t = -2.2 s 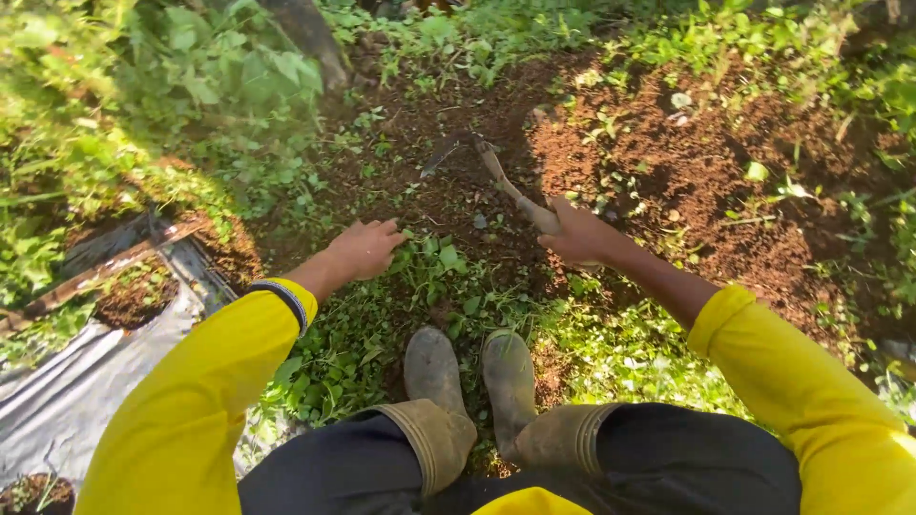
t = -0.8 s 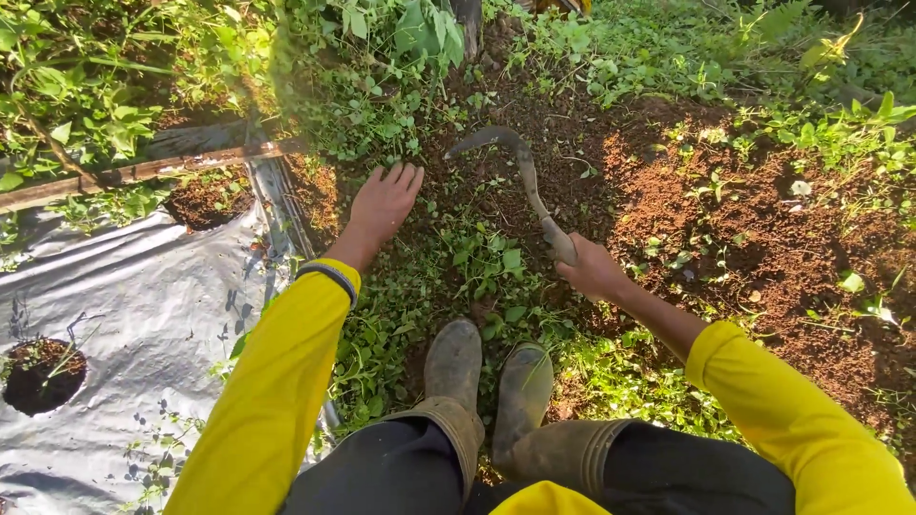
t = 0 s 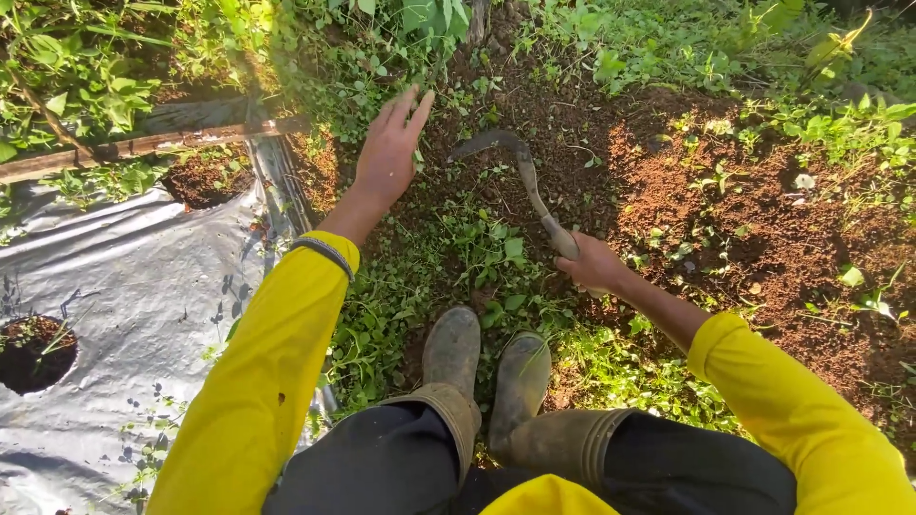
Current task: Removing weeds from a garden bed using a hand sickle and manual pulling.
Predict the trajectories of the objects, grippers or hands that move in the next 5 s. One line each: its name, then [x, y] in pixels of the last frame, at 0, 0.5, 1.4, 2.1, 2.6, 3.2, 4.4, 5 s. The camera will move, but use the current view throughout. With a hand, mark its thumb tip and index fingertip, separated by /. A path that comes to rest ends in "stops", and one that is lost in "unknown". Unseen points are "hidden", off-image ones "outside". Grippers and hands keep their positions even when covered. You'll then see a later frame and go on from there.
curved hand sickle with wooden handle: [532, 186] [614, 133] [546, 201] [553, 179] [525, 186] [518, 187] [587, 232] [566, 204]
left hand: [393, 143]/[429, 91] [444, 250]/[459, 230] [452, 268]/[469, 252] [450, 276]/[463, 261] [439, 287]/[452, 270] [443, 288]/[456, 272] [489, 252]/[496, 241] [432, 278]/[443, 251]
right hand: [554, 261]/[557, 249] [583, 222]/[588, 216] [564, 279]/[568, 254] [550, 268]/[553, 251] [550, 265]/[556, 244] [538, 264]/[546, 236] [610, 315]/[618, 302] [594, 277]/[603, 248]

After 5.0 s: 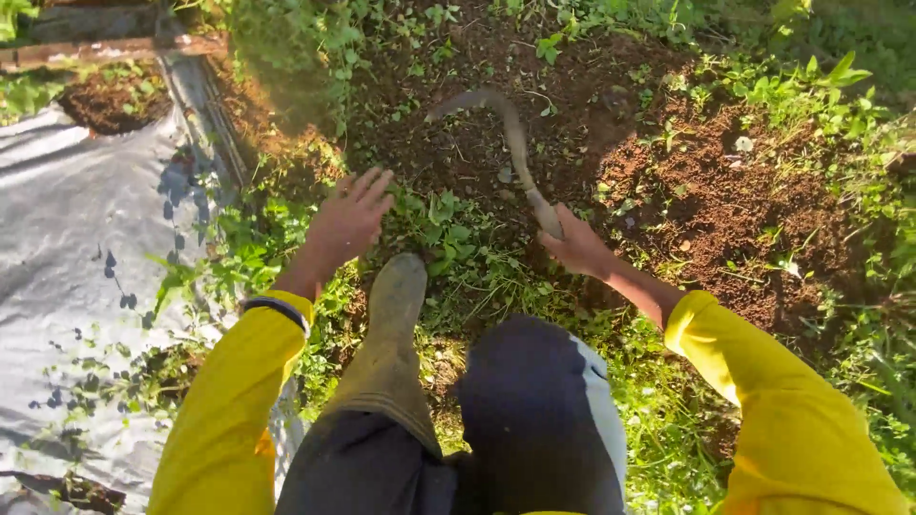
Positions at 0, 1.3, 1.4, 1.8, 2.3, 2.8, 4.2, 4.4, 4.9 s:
curved hand sickle with wooden handle: [518, 157] [493, 137] [489, 155] [450, 242] [424, 261] [487, 201] [436, 289] [439, 263] [505, 232]
left hand: [375, 226]/[387, 199] [310, 265]/[298, 229] [335, 275]/[334, 249] [377, 301]/[374, 267] [386, 282]/[379, 254] [386, 283]/[382, 255] [392, 280]/[389, 256] stops
right hand: [538, 234]/[551, 206] [487, 222]/[495, 214] [473, 240]/[492, 209] [460, 308]/[469, 283] [439, 327]/[446, 300] [453, 278]/[479, 254] [435, 338]/[448, 307] [441, 308]/[446, 284] [455, 287]/[475, 267]

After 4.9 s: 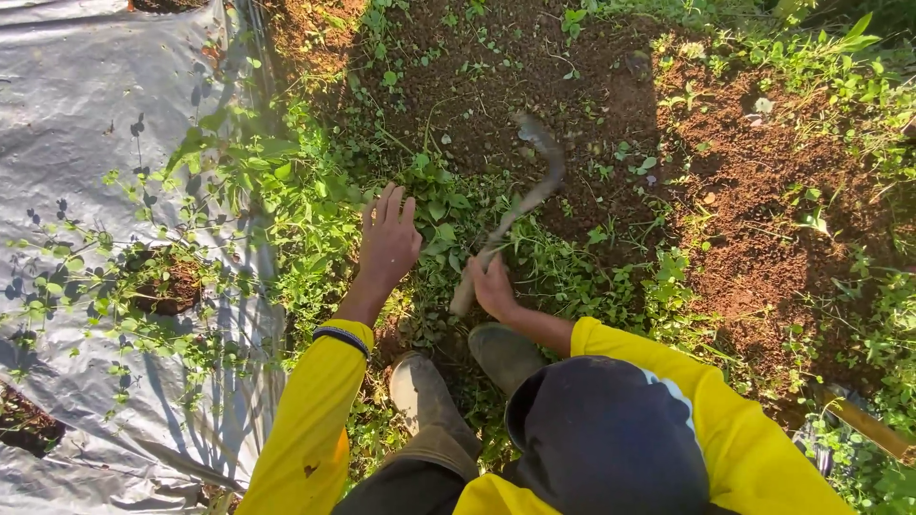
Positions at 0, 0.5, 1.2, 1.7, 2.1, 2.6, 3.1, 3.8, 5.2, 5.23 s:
curved hand sickle with wooden handle: [524, 205] [531, 192] [502, 198] [475, 212] [439, 264] [500, 157] [449, 227] [433, 219] [400, 230] [400, 230]
left hand: [411, 229]/[411, 202] [411, 232]/[411, 205] [413, 232]/[416, 205] [412, 239]/[412, 207] [408, 235]/[412, 198] [408, 253]/[396, 207] [392, 237]/[385, 204] [392, 235]/[386, 212] [269, 232]/[254, 211] [267, 232]/[253, 211]
right hand: [470, 257]/[490, 245] [478, 240]/[494, 230] [461, 262]/[481, 247] [457, 275]/[473, 257] [443, 313]/[450, 285] [474, 218]/[475, 215] [466, 285]/[476, 263] [457, 283]/[457, 265] [426, 207]/[437, 172] [411, 192]/[422, 160]

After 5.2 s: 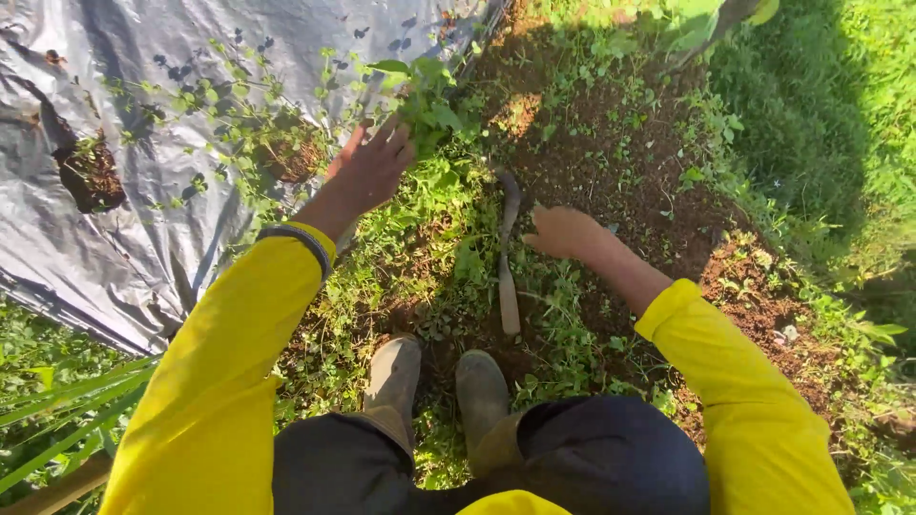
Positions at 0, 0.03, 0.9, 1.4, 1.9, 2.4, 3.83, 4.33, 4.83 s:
left hand: [401, 171]/[406, 149] [400, 171]/[405, 149] [402, 179]/[408, 145] [401, 176]/[410, 143] [413, 113]/[417, 104] [413, 124]/[417, 108] [336, 17]/[326, 17] [504, 29]/[508, 19] [711, 277]/[747, 239]
right hand: [519, 235]/[540, 215] [517, 217]/[536, 199] [489, 143]/[496, 143] [499, 184]/[513, 206] [362, 209]/[361, 197] [345, 244]/[356, 218] [361, 297]/[358, 291] [379, 257]/[362, 249] [373, 272]/[356, 279]

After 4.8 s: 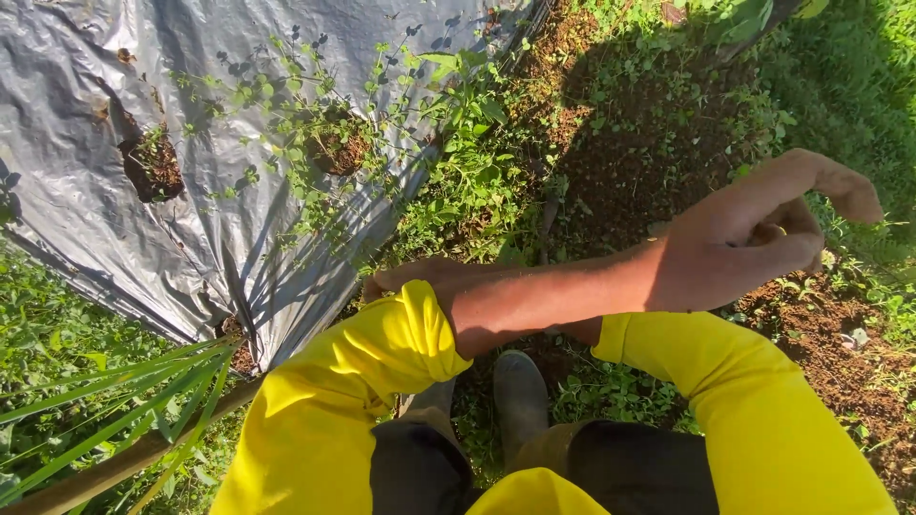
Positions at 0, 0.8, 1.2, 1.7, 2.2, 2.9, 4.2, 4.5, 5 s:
curved hand sickle with wooden handle: [545, 237] [545, 237] [545, 237] [549, 236] [572, 218] [598, 142] [562, 157] [534, 186] [537, 183]
tall broad-leaved weed: [469, 94] [469, 94] [469, 94] [469, 94] [470, 76] [451, 133] [477, 164] [481, 168] [481, 185]
left hand: [809, 245]/[857, 198] [797, 282]/[837, 271] [526, 187]/[543, 171] [467, 175]/[479, 144] [471, 157]/[482, 121] [457, 177]/[448, 172] [464, 203]/[457, 193] [466, 202]/[458, 197] [460, 224]/[456, 215]
right hand: [425, 257]/[408, 265] [389, 315]/[417, 320] [518, 257]/[547, 267] [529, 275]/[561, 280] [561, 252]/[560, 257] [589, 205]/[598, 195] [565, 210]/[572, 192] [557, 229]/[559, 208] [570, 221]/[571, 201]

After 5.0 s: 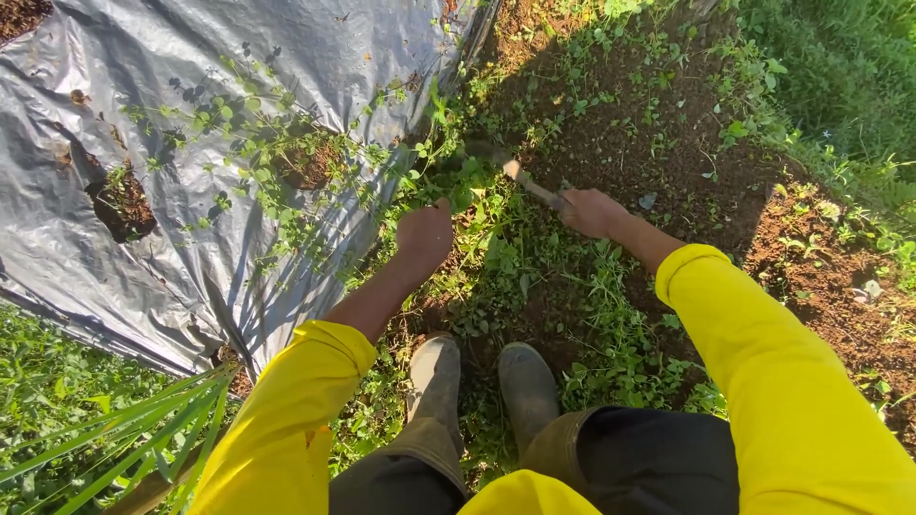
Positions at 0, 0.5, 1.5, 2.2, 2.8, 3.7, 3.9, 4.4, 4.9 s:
curved hand sickle with wooden handle: [518, 175] [584, 102] [601, 139] [598, 145] [595, 150] [592, 162] [581, 183] [584, 169] [586, 154]
left hand: [444, 227]/[439, 218] [469, 229]/[474, 186] [487, 127]/[494, 99] [484, 109]/[489, 93] [482, 139]/[484, 133] [479, 247]/[507, 223] [472, 193]/[482, 153] [424, 142]/[412, 102] [423, 144]/[413, 107]
right hand: [559, 209]/[558, 187] [575, 169]/[581, 163] [606, 196]/[616, 184] [607, 193]/[619, 183] [610, 204]/[616, 200] [602, 217]/[604, 205] [585, 221]/[602, 214] [482, 108]/[513, 70] [457, 114]/[483, 90]

